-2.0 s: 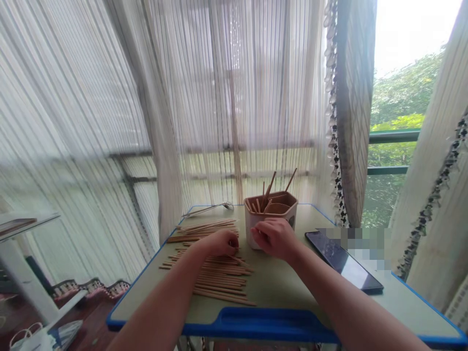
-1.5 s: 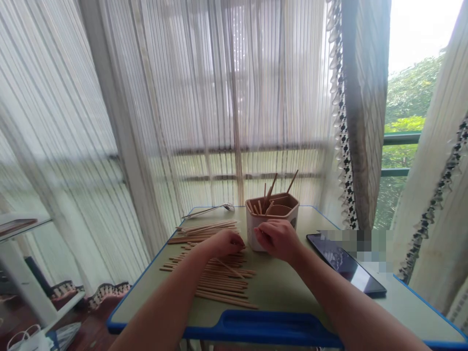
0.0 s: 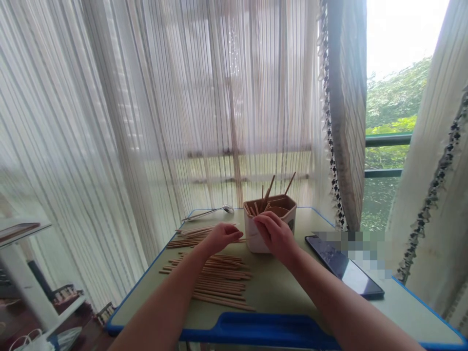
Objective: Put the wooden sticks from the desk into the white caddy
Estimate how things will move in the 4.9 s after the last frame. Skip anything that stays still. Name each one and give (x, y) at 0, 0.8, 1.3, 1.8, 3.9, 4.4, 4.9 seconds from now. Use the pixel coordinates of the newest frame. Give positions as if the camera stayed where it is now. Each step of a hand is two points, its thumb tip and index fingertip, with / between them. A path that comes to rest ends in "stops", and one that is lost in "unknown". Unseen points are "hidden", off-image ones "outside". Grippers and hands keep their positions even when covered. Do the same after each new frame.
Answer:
left hand: (243, 233)/(240, 240) (244, 258)/(242, 259) (248, 248)/(249, 249) unknown
right hand: (259, 225)/(253, 221) (253, 233)/(250, 234) (251, 234)/(250, 236) (251, 236)/(251, 240) (249, 241)/(252, 244) (249, 241)/(251, 244) (248, 241)/(248, 241)

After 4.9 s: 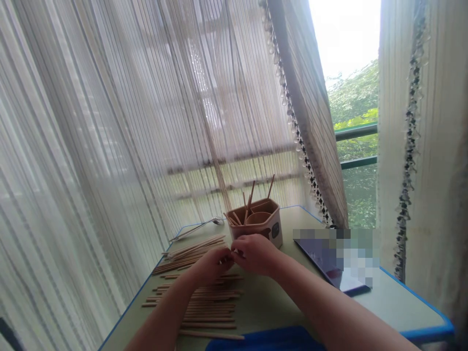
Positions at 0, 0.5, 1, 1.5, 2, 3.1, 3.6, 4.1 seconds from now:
light wooden stick: (230, 252) (231, 250) (231, 249) (231, 236) (230, 239) (226, 254) (231, 248) (230, 237)
left hand: (233, 263)/(234, 264) (234, 255)/(234, 258) (233, 250)/(233, 257) (227, 247)/(222, 256) (226, 243)/(223, 255) unknown
right hand: (235, 254)/(235, 254) (237, 256)/(233, 255) (236, 247)/(237, 249) (244, 231)/(243, 230) (238, 240)/(236, 237) (231, 257)/(234, 258) (236, 238)/(233, 239) (236, 232)/(235, 229)

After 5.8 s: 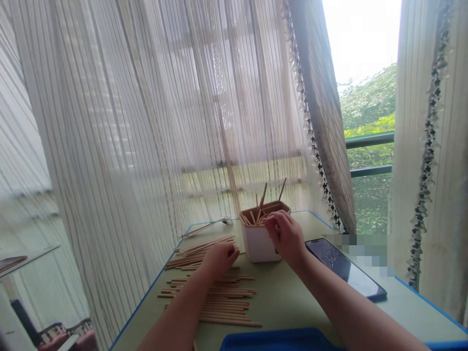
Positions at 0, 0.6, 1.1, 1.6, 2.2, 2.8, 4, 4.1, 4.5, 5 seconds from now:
light wooden stick: (266, 219) (260, 215) (253, 218) hidden hidden hidden hidden hidden hidden hidden
light wooden stick: hidden hidden hidden hidden hidden hidden (226, 277) (225, 276) (230, 267) (273, 170)
left hand: (239, 251)/(233, 260) (238, 250)/(231, 259) (238, 250)/(232, 259) (228, 253)/(231, 253) (235, 261)/(237, 261) (210, 225)/(215, 233) (218, 235)/(217, 245) (218, 236)/(217, 246) (215, 234)/(215, 245) (225, 240)/(224, 250)
right hand: (268, 222)/(269, 221) (265, 220)/(260, 210) (262, 226)/(254, 210) (262, 226)/(254, 208) (265, 226)/(265, 210) (234, 322)/(223, 278) (239, 279)/(237, 282) (238, 276)/(239, 280) (253, 265)/(252, 269) (304, 155)/(305, 148)

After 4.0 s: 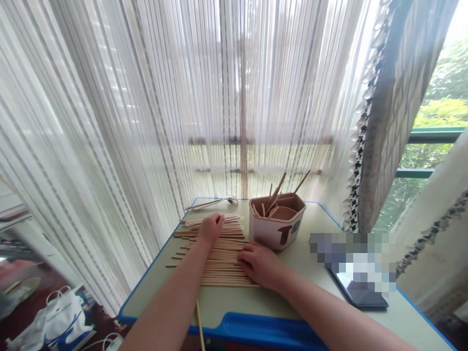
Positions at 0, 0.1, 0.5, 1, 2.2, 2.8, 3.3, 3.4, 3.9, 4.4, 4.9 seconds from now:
light wooden stick: (227, 251) (226, 250) (235, 247) (327, 158) (276, 195) (276, 202) stops
long brown chopstick: (277, 192) (277, 192) (277, 192) (277, 192) (276, 191) (328, 166) (333, 165) (332, 166) (326, 166) (301, 172) (309, 162)
left hand: (223, 215)/(221, 224) (223, 216)/(221, 225) (220, 214)/(219, 223) (230, 221)/(227, 229) (236, 222)/(231, 227) stops
right hand: (242, 263)/(239, 263) (241, 260)/(241, 262) (259, 257)/(256, 259) (364, 161)/(366, 148) (284, 175)/(283, 173) (377, 136)/(380, 128) (391, 141)/(400, 131) (393, 144)/(403, 133) (393, 144)/(401, 131) (349, 149)/(342, 142) (369, 144)/(371, 135)

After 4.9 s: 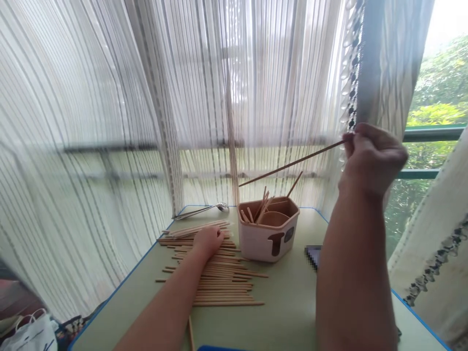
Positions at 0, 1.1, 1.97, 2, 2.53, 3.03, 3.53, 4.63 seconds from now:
long brown chopstick: (295, 163) (306, 169) (270, 187) (270, 187) (285, 185) (305, 170) (353, 138) (316, 151)
right hand: (356, 138)/(356, 128) (342, 138)/(336, 131) (278, 179)/(274, 180) (279, 177)/(275, 178) (292, 182)/(288, 177) (318, 155)/(320, 134) (421, 147)/(447, 110) (281, 172)/(287, 191)

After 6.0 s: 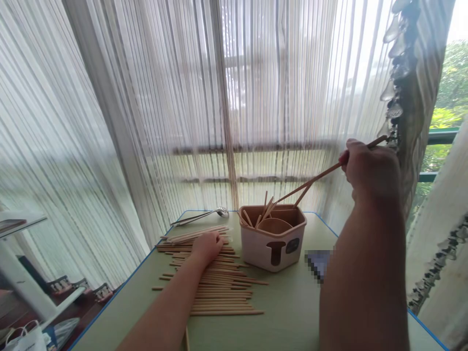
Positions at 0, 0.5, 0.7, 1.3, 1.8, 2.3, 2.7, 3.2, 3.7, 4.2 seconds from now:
long brown chopstick: (327, 172) (313, 172) (308, 172) (291, 183) (295, 193) (283, 194) (284, 194) (281, 192) (301, 195) (295, 195)
long brown chopstick: (303, 194) (303, 194) (303, 194) (303, 194) (303, 194) (287, 197) (289, 196) (288, 196) (305, 196) (282, 198)

